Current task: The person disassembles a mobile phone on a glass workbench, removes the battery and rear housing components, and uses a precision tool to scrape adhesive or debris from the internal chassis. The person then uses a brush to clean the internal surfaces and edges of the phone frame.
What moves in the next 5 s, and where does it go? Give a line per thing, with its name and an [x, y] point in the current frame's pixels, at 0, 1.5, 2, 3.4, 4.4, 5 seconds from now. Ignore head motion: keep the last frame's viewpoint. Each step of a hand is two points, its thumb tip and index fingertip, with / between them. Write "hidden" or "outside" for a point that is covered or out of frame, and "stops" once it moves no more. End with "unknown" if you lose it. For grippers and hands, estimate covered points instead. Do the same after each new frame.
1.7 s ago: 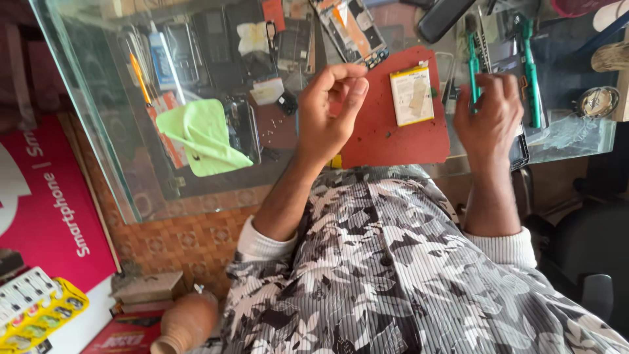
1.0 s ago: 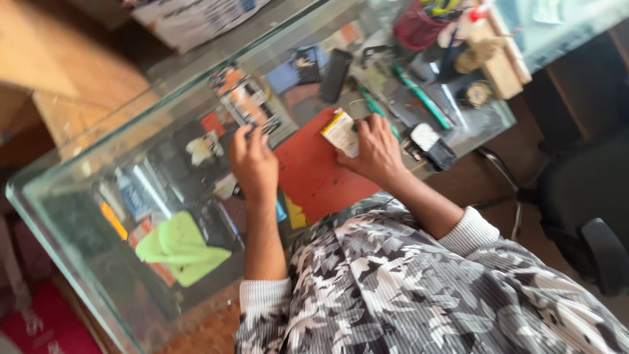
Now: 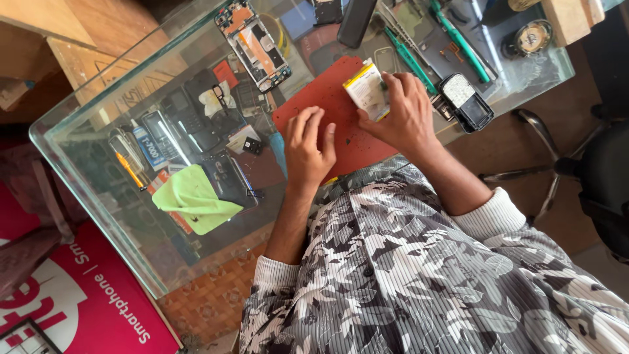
black phone with white keypad: [466, 101] [372, 113] [363, 110] [360, 109] [242, 195] [149, 279]
small black battery with white keypad membrane: [442, 108] [442, 108] [442, 108] [455, 94] [285, 167] [149, 247]
left hand: [331, 124]/[321, 109] [378, 117]/[379, 100] [368, 113]/[371, 97] [366, 118]/[364, 97] [254, 193]/[233, 187] [164, 260]/[141, 275]
right hand: [361, 114]/[383, 75] [454, 99]/[453, 72] [471, 85]/[476, 61] [439, 97]/[455, 91] [291, 160]/[294, 153] [180, 256]/[160, 240]

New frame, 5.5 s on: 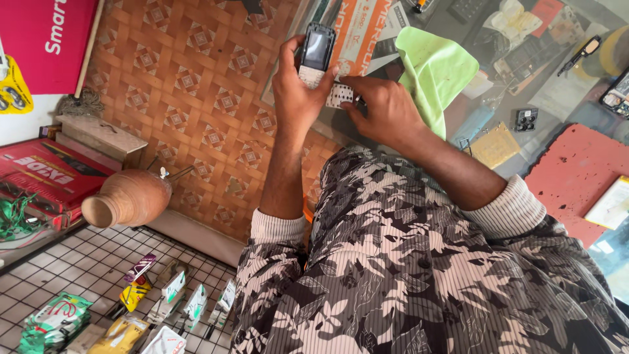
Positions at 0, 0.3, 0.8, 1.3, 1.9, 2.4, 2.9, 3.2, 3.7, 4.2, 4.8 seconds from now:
white and yellow phone battery: [611, 204] [611, 204] [611, 204] [611, 204] [611, 204] [611, 204] [611, 204] [611, 204] [617, 186] [612, 186] [606, 180]
black phone with white keypad: [316, 56] [303, 59] [293, 56] [314, 59] [316, 60] [276, 59] [238, 31] stops
small black battery with white keypad membrane: [343, 95] [347, 74] [344, 74] [350, 76] [340, 73] [263, 36] stops
left hand: [336, 65]/[303, 36] [330, 67]/[299, 44] [319, 63]/[292, 38] [328, 64]/[298, 33] [331, 76]/[312, 33] [328, 83]/[302, 47] [406, 45]/[366, 8] [533, 103]/[534, 47] [585, 201]/outside [542, 141]/[560, 118] [557, 139]/[550, 139]
right hand: [347, 104]/[345, 76] [341, 85]/[357, 57] [342, 95]/[346, 49] [349, 96]/[350, 47] [351, 98]/[360, 62] [460, 127]/[497, 72] [618, 178]/outside [612, 213]/outside [597, 195]/outside [590, 195]/outside [580, 190]/outside

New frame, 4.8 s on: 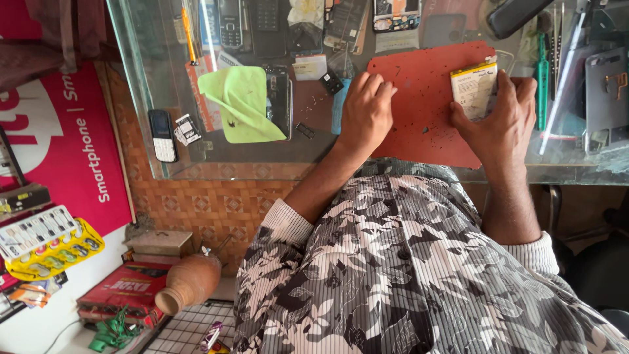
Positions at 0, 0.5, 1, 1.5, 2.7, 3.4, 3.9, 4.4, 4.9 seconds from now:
black phone with white keypad: [162, 136] [162, 136] [153, 121] [153, 124] [154, 134] stops
square camera lens cover: [331, 83] [331, 83] [331, 83] [331, 83] [331, 83] [359, 88] [391, 92] [389, 103] [396, 103]
left hand: [392, 90]/[387, 93] [292, 94]/[291, 91] [135, 127]/[133, 129] [144, 131]/[137, 136] [291, 94]/[283, 74] [339, 98]/[337, 96] [332, 98]/[338, 87] [330, 27]/[318, 25] [331, 26]/[325, 30]
right hand: [458, 112]/[501, 78] [456, 116]/[486, 86] [455, 113]/[479, 85] [457, 114]/[485, 81] [449, 123]/[484, 92] [373, 106]/[380, 85] [393, 92]/[393, 88] [397, 107]/[401, 87] [412, 109]/[418, 88]

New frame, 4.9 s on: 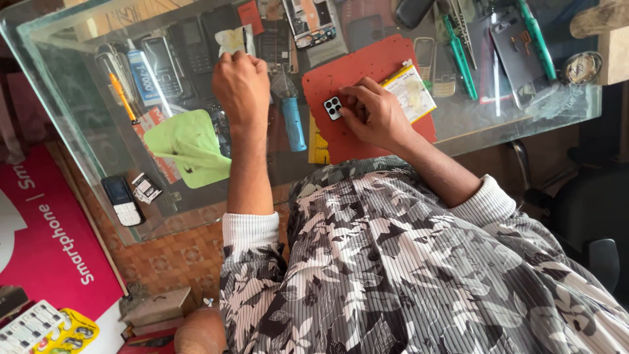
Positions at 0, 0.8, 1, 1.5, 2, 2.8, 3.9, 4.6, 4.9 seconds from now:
square camera lens cover: [333, 108] hidden hidden hidden [340, 97] stops
small narrow circuit board: [246, 44] [298, 103] [280, 120] [268, 119] [269, 115] [271, 109] [309, 86] [374, 110] [450, 74]
black SIM tray: [244, 156] [244, 156] [244, 156] [244, 156] [244, 156] [244, 156] [245, 154] [356, 110] [365, 94]
left hand: [248, 55]/[245, 60] [271, 148]/[267, 146] [210, 175]/[211, 173] [199, 180]/[199, 175] [199, 178]/[200, 173] [221, 170]/[210, 163] [239, 162]/[220, 159] [348, 105]/[345, 96] [399, 60]/[401, 53]
right hand: [344, 111]/[342, 92] [274, 115]/[263, 101] [254, 128]/[238, 123] [247, 136]/[232, 128] [237, 149]/[225, 144] [248, 123]/[238, 118] [286, 94]/[277, 89] [376, 107]/[372, 94] [455, 68]/[459, 54]

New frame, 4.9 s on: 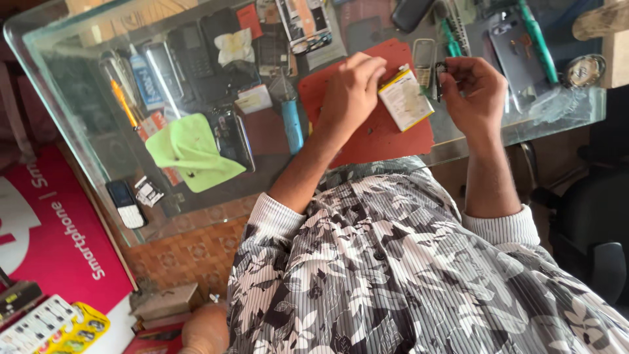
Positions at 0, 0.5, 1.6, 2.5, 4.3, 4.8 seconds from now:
black SIM tray: [355, 99] [368, 74] [373, 62] stops
black motherboard cover: outside outside outside hidden hidden [214, 137]
green cloth: [193, 151] [193, 151] [193, 151] [193, 151] [159, 145] [165, 148]
small black speaker housing: hidden hidden outside [226, 148] [229, 151] hidden
left hand: [381, 68]/[383, 62] [377, 70]/[373, 67] [362, 75]/[359, 76] [237, 155]/[221, 144] [206, 163]/[173, 149] [245, 159]/[191, 141]
right hand: [438, 75]/[442, 61] [492, 7]/outside [498, 2]/outside [255, 161]/[226, 133] unknown

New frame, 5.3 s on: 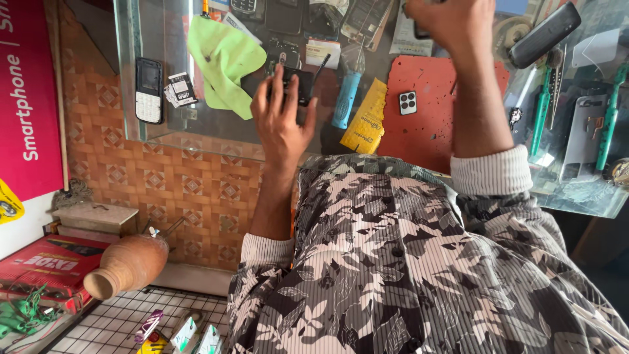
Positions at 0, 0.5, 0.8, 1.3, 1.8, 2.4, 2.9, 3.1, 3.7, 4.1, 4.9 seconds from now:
white and yellow phone battery: [479, 123] [479, 123] [479, 123] [479, 123] [479, 123] [479, 123] [479, 123] [479, 123] [479, 123] [479, 123] [484, 138]
square camera lens cover: [408, 102] [408, 102] [408, 102] [408, 102] [406, 99] [352, 103] stops
black SIM tray: [459, 84] [459, 84] [459, 84] [459, 84] [459, 84] [459, 84] [458, 85] [403, 93] [319, 104] hidden hidden
black motherboard cover: [297, 87] [278, 81] [280, 84] [284, 90] stops
opened smartphone chassis: [423, 20] [437, 36] [447, 64] [497, 82] [540, 94] [570, 96] [563, 113] [543, 111] [509, 99] [439, 119] [433, 111]
left hand: [311, 98]/[294, 78] [321, 82]/[312, 59] [314, 59]/[304, 60] [424, 114]/[416, 84] [411, 92]/[410, 85] [419, 87]/[421, 70] [488, 90]/[487, 70] [442, 93]/[441, 85] [330, 119]/[330, 98] [398, 128]/[391, 101] [437, 115]/[440, 106]
right hand: [415, 3]/outside [452, 37]/[428, 21] [442, 101]/[474, 63] [484, 110]/[526, 88] [522, 124]/[567, 104] [553, 126]/[601, 103] [557, 139]/[598, 123] [540, 139]/[579, 120] [505, 133]/[544, 104] [443, 155]/[485, 117] [513, 139]/[532, 140]

